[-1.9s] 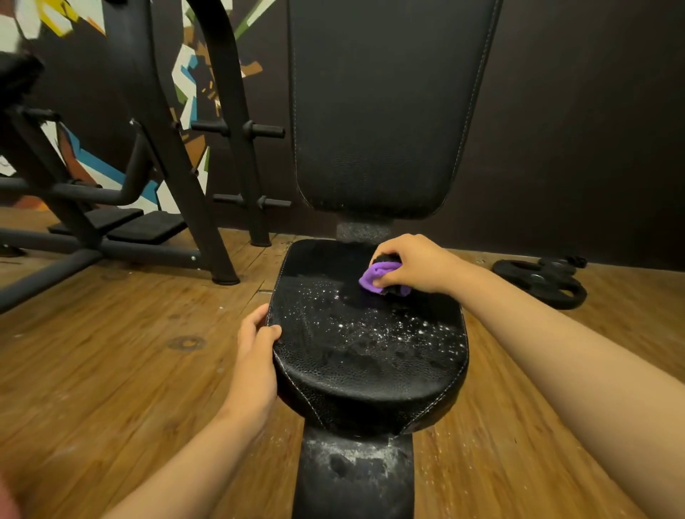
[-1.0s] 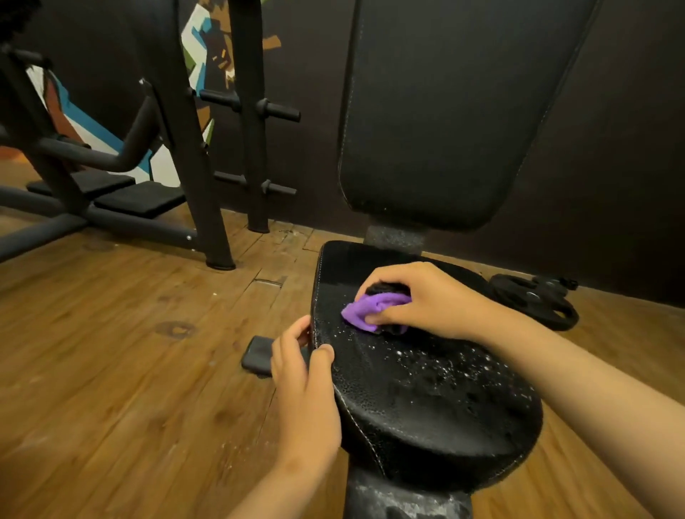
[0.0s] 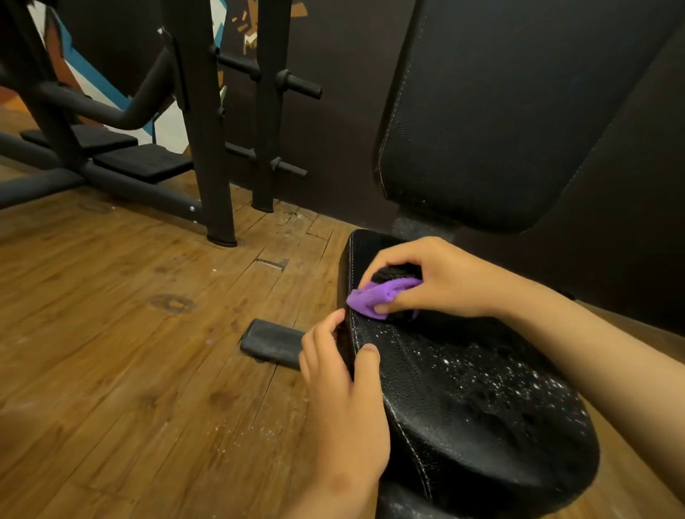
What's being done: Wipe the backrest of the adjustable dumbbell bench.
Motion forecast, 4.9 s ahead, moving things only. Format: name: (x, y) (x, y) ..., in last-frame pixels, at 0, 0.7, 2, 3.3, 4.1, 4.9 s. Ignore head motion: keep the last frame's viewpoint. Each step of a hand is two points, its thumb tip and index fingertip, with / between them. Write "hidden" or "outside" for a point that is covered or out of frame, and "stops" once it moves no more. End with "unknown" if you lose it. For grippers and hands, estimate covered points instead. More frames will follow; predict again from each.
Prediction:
purple and black cleaning cloth: (384, 294) (401, 229) (497, 293) (634, 451) (552, 416) (513, 331)
left hand: (367, 339)/(356, 307) (368, 334)/(358, 304) (358, 339)/(358, 308) (403, 390)/(356, 326) (399, 389)/(353, 324) (404, 394)/(355, 323)
right hand: (377, 306)/(360, 289) (394, 234)/(392, 219) (487, 299)/(485, 287) (613, 466)/(589, 430) (527, 430)/(521, 408) (495, 339)/(500, 328)

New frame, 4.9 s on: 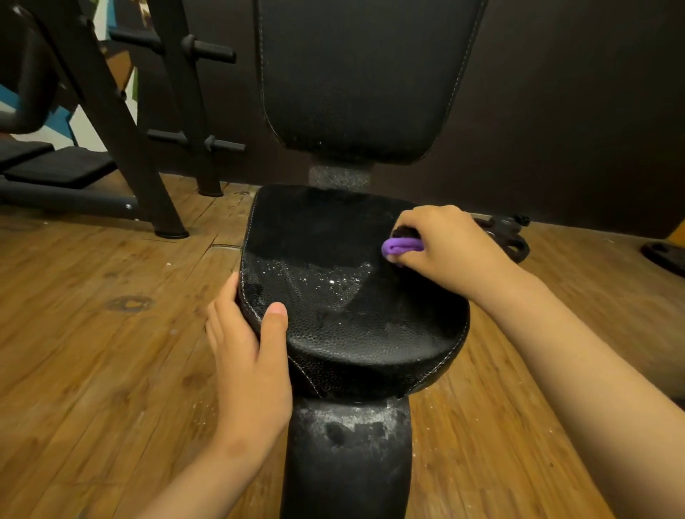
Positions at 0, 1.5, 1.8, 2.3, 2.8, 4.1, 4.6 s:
purple and black cleaning cloth: (402, 245) (267, 263) (251, 268) (262, 270) (314, 320) (480, 275) (406, 241)
left hand: (272, 313)/(242, 266) (275, 308)/(246, 266) (276, 306)/(256, 275) (280, 343)/(232, 287) (274, 341)/(231, 295) (300, 272)/(256, 220) (412, 256)/(402, 217)
right hand: (387, 256)/(393, 245) (242, 278)/(244, 268) (229, 284)/(226, 271) (242, 291)/(234, 274) (294, 337)/(282, 319) (463, 268)/(462, 259) (400, 246)/(384, 213)

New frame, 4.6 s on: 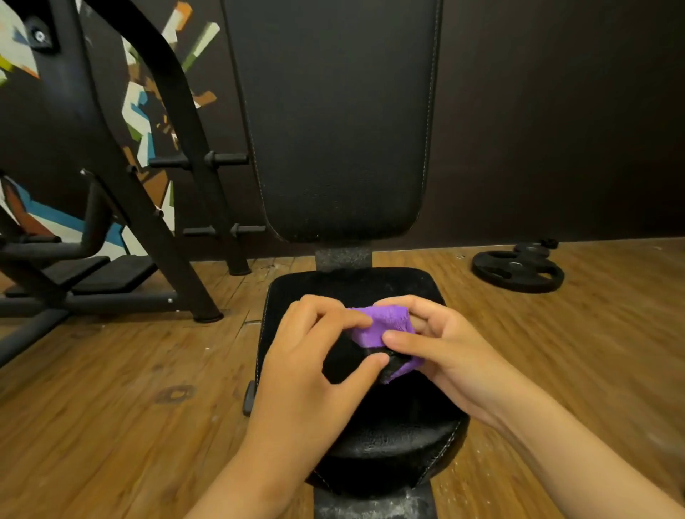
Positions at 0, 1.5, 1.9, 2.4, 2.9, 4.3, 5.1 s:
purple and black cleaning cloth: (385, 337) (406, 272) (411, 274) (367, 287) (365, 277) (326, 263) (351, 339)
left hand: (388, 354)/(375, 321) (308, 345)/(295, 326) (307, 345)/(302, 333) (302, 344)/(297, 332) (288, 354)/(260, 333) (277, 358)/(256, 335) (275, 379)/(262, 347)
right hand: (382, 342)/(367, 309) (397, 279)/(398, 266) (402, 283)/(399, 268) (361, 292)/(363, 281) (358, 282)/(359, 272) (321, 269)/(320, 258) (335, 354)/(341, 338)

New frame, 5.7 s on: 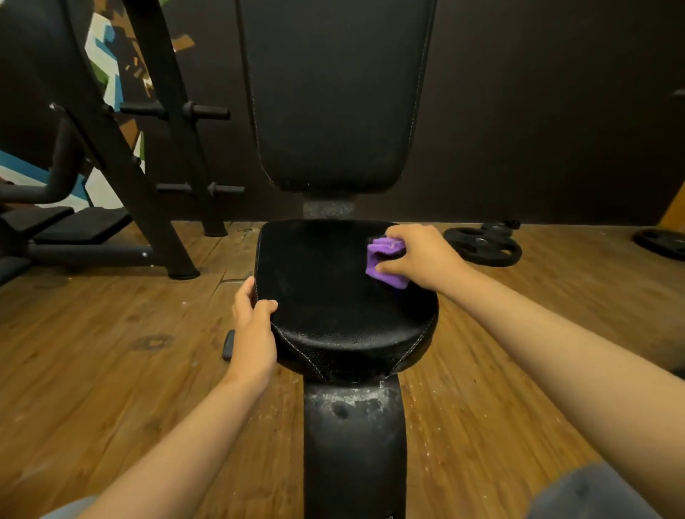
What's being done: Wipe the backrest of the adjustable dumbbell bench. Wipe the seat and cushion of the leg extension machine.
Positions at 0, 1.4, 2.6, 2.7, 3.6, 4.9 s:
purple and black cleaning cloth: (386, 261) (392, 275) hidden hidden outside outside
left hand: (270, 299)/(254, 272) (278, 278)/(263, 264) outside outside outside outside
right hand: (375, 269)/(383, 261) (375, 286)/(377, 270) unknown

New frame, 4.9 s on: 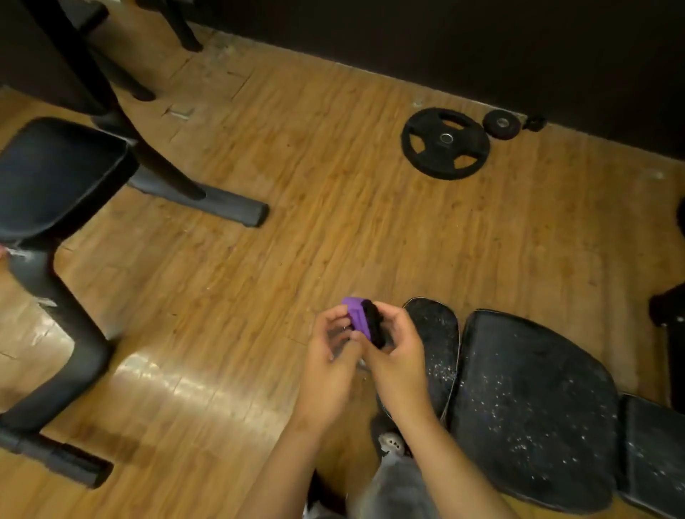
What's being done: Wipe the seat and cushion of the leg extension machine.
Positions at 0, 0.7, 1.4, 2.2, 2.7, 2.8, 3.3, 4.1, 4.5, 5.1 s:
purple and black cleaning cloth: (364, 320) (305, 306) (326, 330) (349, 331) (334, 339) (339, 342) (339, 349) (339, 367) (336, 350) (351, 358)
left hand: (360, 338)/(357, 309) (300, 305)/(305, 300) (323, 329)/(330, 324) (352, 327)/(354, 320) (340, 334)/(339, 334) (343, 339)/(341, 338) (345, 348)/(344, 346) (345, 368)/(339, 361) (340, 345)/(331, 350) (355, 354)/(348, 356)
right hand: (352, 336)/(367, 306) (331, 318)/(340, 320) (341, 326)/(339, 328) (365, 334)/(359, 334) (347, 328)/(350, 318) (349, 323)/(351, 317) (353, 319)/(357, 328) (354, 321)/(352, 315) stops

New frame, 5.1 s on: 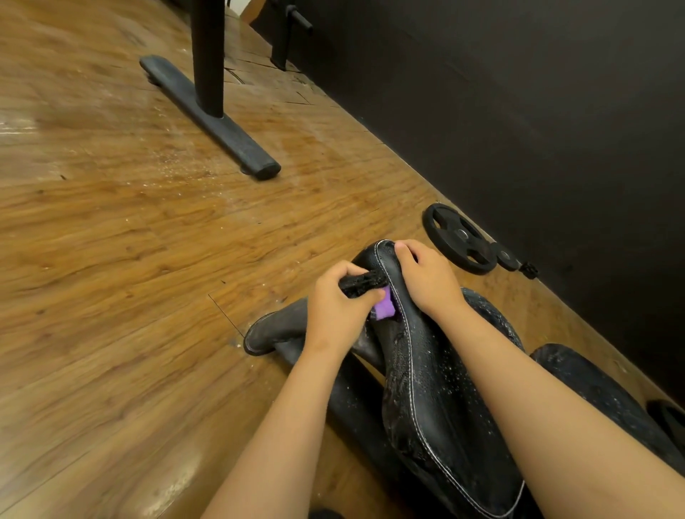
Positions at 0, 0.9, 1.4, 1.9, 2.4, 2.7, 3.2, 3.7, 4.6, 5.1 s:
purple and black cleaning cloth: (371, 293) (339, 266) (376, 346) (378, 323) (392, 358) (383, 334) (385, 432) outside (390, 393) outside
left hand: (381, 291)/(371, 285) (345, 270)/(329, 247) (380, 361)/(388, 339) (381, 334)/(391, 317) (384, 372)/(404, 358) (385, 348)/(393, 336) (387, 446)/(402, 437) outside (404, 412)/(394, 402) outside
right hand: (399, 241)/(388, 247) (399, 242)/(389, 248) (401, 241)/(390, 245) (463, 298)/(449, 287) (485, 407)/(481, 385) (486, 405)/(482, 388) (483, 406)/(483, 387) (503, 430)/(488, 392) (511, 428)/(493, 393) (523, 440)/(492, 397)

